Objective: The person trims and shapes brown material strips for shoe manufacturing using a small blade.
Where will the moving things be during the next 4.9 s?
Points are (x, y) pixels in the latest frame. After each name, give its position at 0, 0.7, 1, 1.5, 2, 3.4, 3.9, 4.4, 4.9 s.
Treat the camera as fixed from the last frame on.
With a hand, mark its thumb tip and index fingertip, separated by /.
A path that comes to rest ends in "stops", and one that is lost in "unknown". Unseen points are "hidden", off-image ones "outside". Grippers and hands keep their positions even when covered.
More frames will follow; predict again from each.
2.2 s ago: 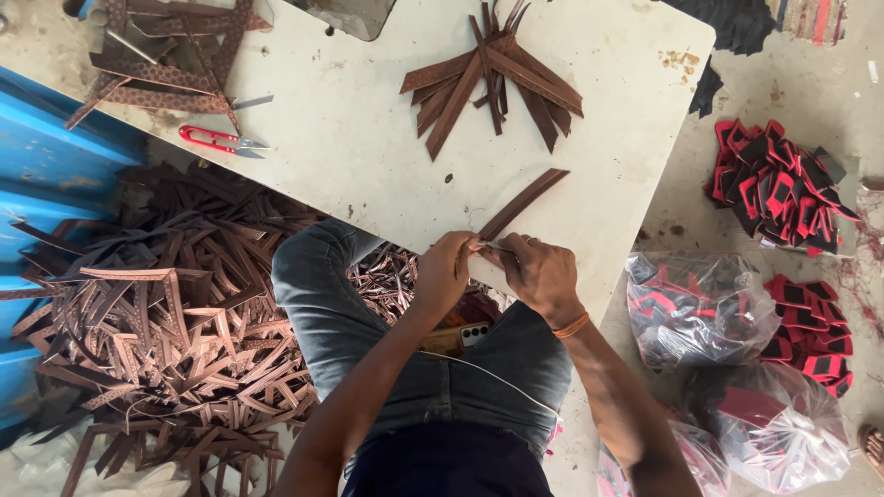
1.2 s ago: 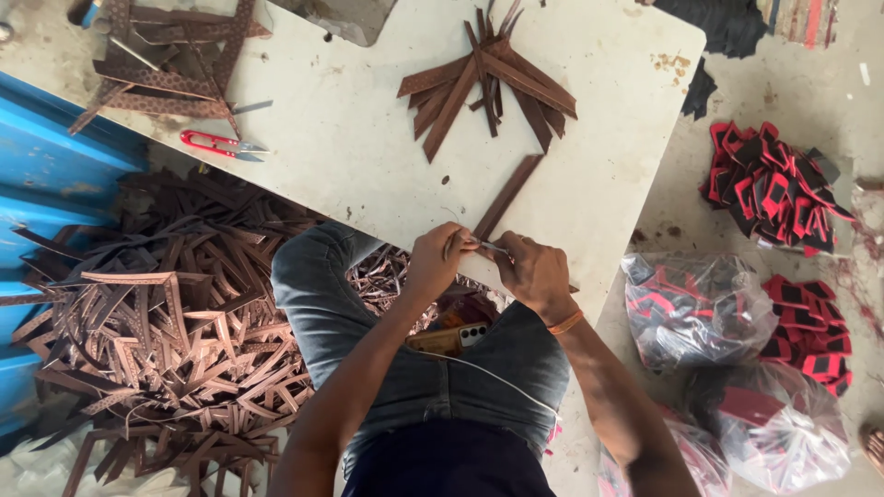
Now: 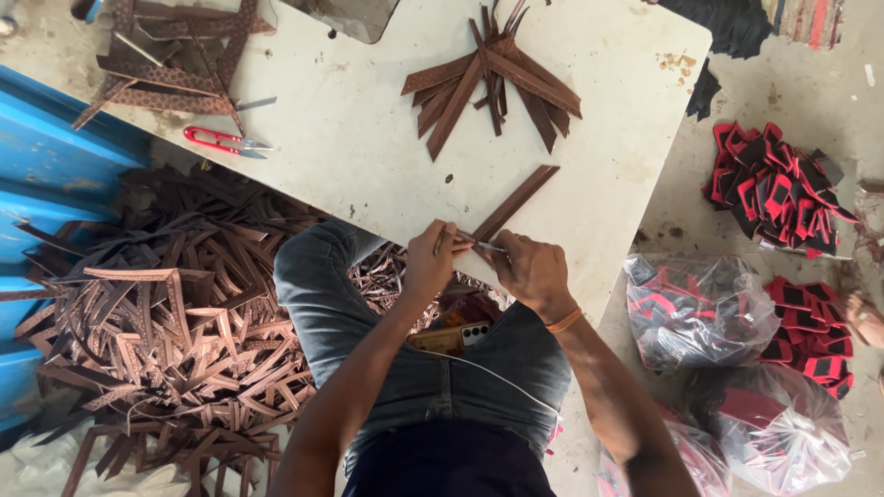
small red thread snips: (493, 248) (493, 251) (486, 247) (484, 243) (482, 245) (524, 264) (472, 312) (572, 269) (570, 268)
brown V-shaped strap: (497, 220) (493, 218) (495, 218) (494, 215) (493, 214) (521, 236) (436, 265) (172, 272) (172, 272)
left hand: (452, 225)/(460, 241) (453, 232)/(454, 233) (458, 231)/(452, 237) (452, 227)/(453, 238) (446, 222)/(450, 237) (383, 234)/(396, 234) (431, 281)/(437, 282) (403, 231)/(405, 224) (482, 142)/(463, 139)
right hand: (489, 252)/(503, 253) (485, 252)/(501, 250) (483, 251)/(496, 247) (480, 246)/(495, 242) (476, 248)/(490, 245) (505, 275)/(524, 266) (461, 315)/(454, 290) (546, 262)/(545, 254) (544, 259)/(541, 255)

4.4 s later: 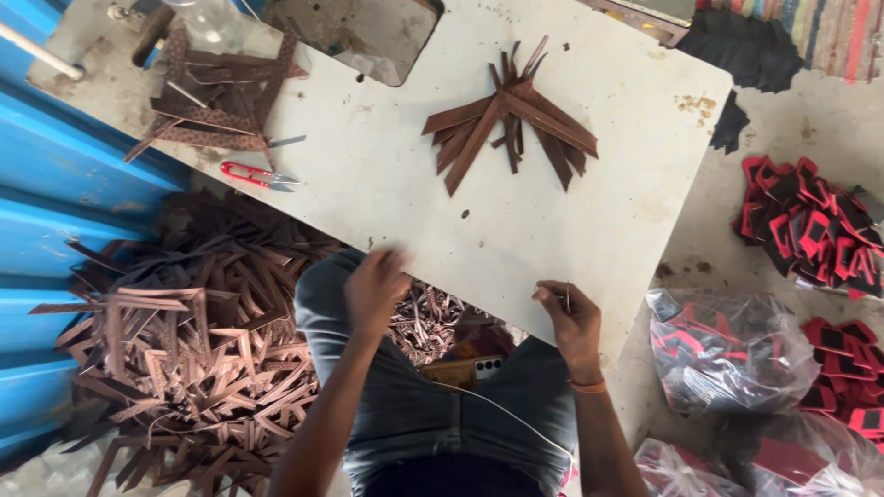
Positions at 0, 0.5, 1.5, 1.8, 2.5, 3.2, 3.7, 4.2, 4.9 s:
small red thread snips: (568, 300) (567, 299) (542, 260) (545, 268) (503, 282) (496, 281) (503, 283) (501, 279) (498, 277)
brown V-shaped strap: (503, 99) (496, 113) (495, 251) (492, 254) (497, 244) stops
left hand: (401, 260)/(405, 253) (479, 175)/(462, 172) (485, 273)/(487, 261) (483, 276)/(487, 264) (486, 263)/(484, 266) (491, 269)/(484, 271) (483, 263)/(482, 266) (485, 289)/(490, 277) (482, 293)/(489, 274)
right hand: (542, 292)/(541, 284) (540, 289)/(538, 285) (529, 260)/(543, 256) (521, 272)/(527, 268) (503, 286)/(508, 269) (495, 279)/(498, 275) (506, 283)/(505, 270) stops

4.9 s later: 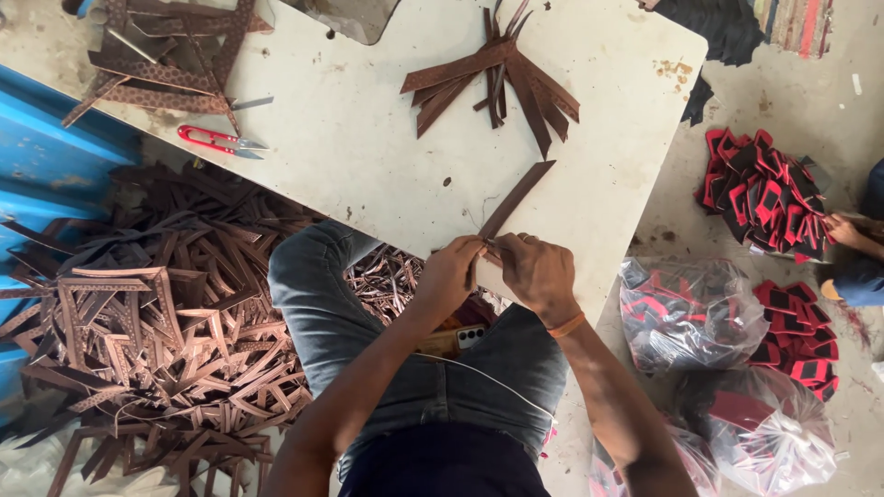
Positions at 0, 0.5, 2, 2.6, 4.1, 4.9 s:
small red thread snips: (495, 247) (499, 253) (490, 251) (485, 251) (544, 262) (575, 270)
brown V-shaped strap: hidden hidden hidden hidden (512, 50) (493, 233)
left hand: (478, 263)/(484, 244) (476, 243)/(479, 239) (461, 245)/(463, 244) (453, 234)/(456, 243) (457, 148)/(449, 147) (484, 187)/(491, 184)
right hand: (501, 247)/(499, 242) (497, 254)/(509, 255) (484, 252)/(499, 248) (480, 255)/(491, 249) (521, 255)/(521, 254) (574, 257)/(545, 238)

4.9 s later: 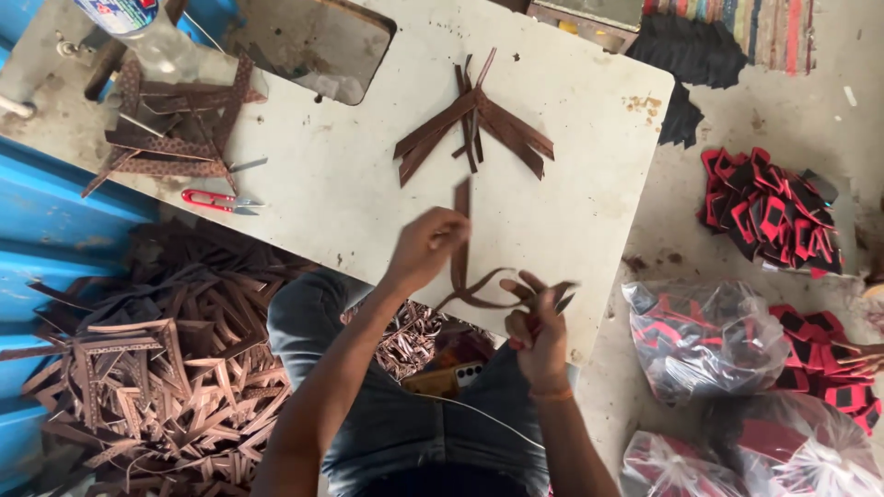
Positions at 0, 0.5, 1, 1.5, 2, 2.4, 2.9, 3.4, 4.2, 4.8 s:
small red thread snips: (550, 306) (538, 361) (527, 331) (529, 268) (502, 291) (483, 285) (482, 285) (478, 286) stops
brown V-shaped strap: (461, 276) (462, 267) (465, 261) (462, 258) (463, 260) (469, 254) stops
left hand: (456, 230)/(462, 227) (463, 240)/(468, 235) (473, 286)/(464, 264) (472, 287)/(463, 272) (461, 278)/(457, 276) (463, 278)/(461, 278) (460, 278)/(460, 278) (457, 274)/(461, 271) (459, 287)/(460, 277) (452, 284)/(457, 275)
right hand: (546, 293)/(519, 276) (535, 338)/(515, 341) (514, 318)/(517, 312) (513, 273)/(520, 272) (483, 290)/(487, 273) (481, 288)/(485, 279) stops

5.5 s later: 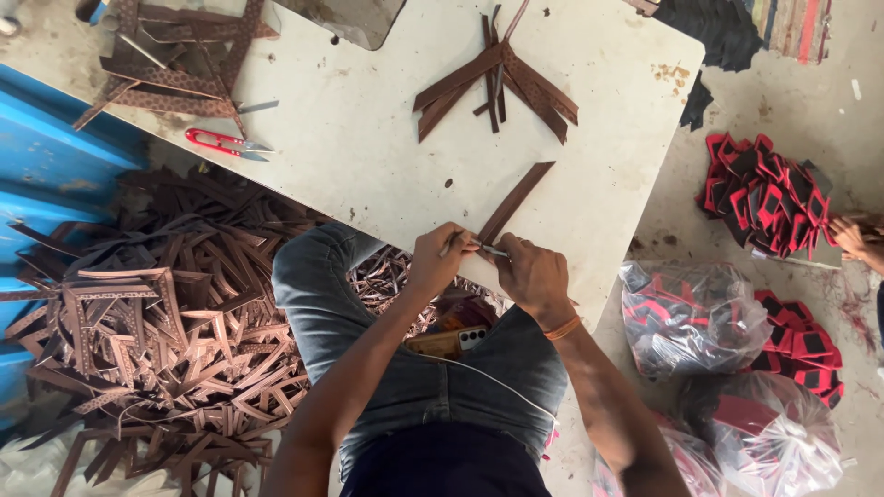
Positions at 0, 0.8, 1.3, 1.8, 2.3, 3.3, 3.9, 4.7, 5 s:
small red thread snips: (496, 253) (494, 252) (493, 255) (486, 254) (486, 251) (523, 273) (462, 301) (556, 272) (558, 277)
brown V-shaped strap: (499, 221) (489, 219) (489, 222) (483, 221) (486, 217) (515, 247) (442, 267) (156, 257) hidden
left hand: (467, 234)/(472, 238) (460, 242)/(462, 246) (457, 238)/(462, 245) (451, 241)/(455, 245) (449, 234)/(457, 242) (382, 253)/(395, 260) (407, 295)/(421, 294) (308, 268)/(326, 266) (450, 105)/(442, 92)
right hand: (493, 255)/(504, 252) (489, 251)/(499, 247) (490, 254)/(495, 247) (484, 255)/(492, 254) (483, 252)/(494, 250) (505, 279)/(519, 270) (462, 312)/(456, 289) (527, 259)/(529, 248) (534, 269)/(527, 264)

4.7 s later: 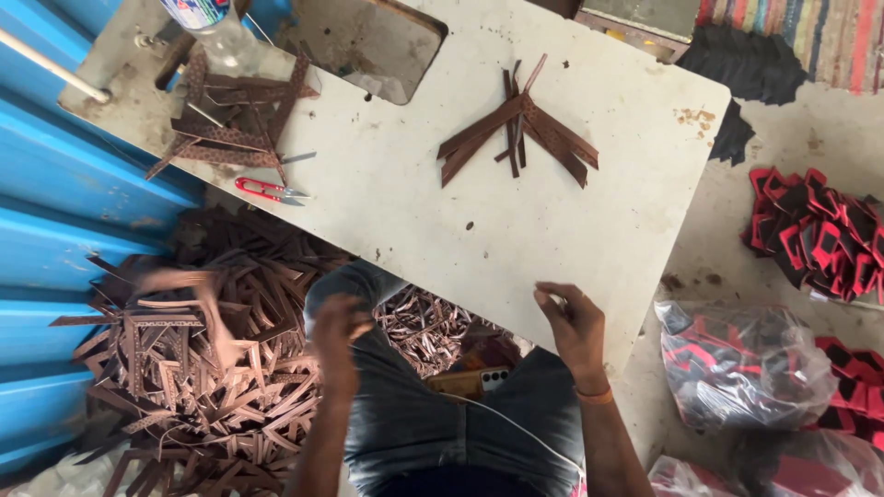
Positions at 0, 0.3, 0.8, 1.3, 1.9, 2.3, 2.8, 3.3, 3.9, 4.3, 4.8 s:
small red thread snips: (568, 309) (572, 314) (593, 313) (546, 368) (529, 310) (539, 266) (518, 290) (508, 292) (498, 284) (509, 287) (500, 282)
brown V-shaped strap: (522, 105) (518, 103) (554, 237) (501, 273) (483, 276) (488, 267) (497, 254) stops
left hand: (332, 300)/(349, 299) (465, 151)/(458, 140) (490, 193)/(490, 183) (515, 233)/(524, 219) (436, 283)/(456, 258) (490, 286)/(485, 272) (491, 296)/(491, 275) (482, 275)/(484, 275) (486, 277)/(484, 277) (481, 272)/(483, 271) (487, 293)/(489, 283)
right hand: (539, 295)/(540, 285) (548, 306)/(541, 301) (587, 301)/(560, 290) (541, 346)/(523, 337) (518, 298)/(523, 293) (515, 265)/(539, 280) (491, 285)/(494, 286) (501, 293)/(508, 277) (500, 282)/(505, 286) (504, 289)/(510, 278) (496, 284)/(503, 280)

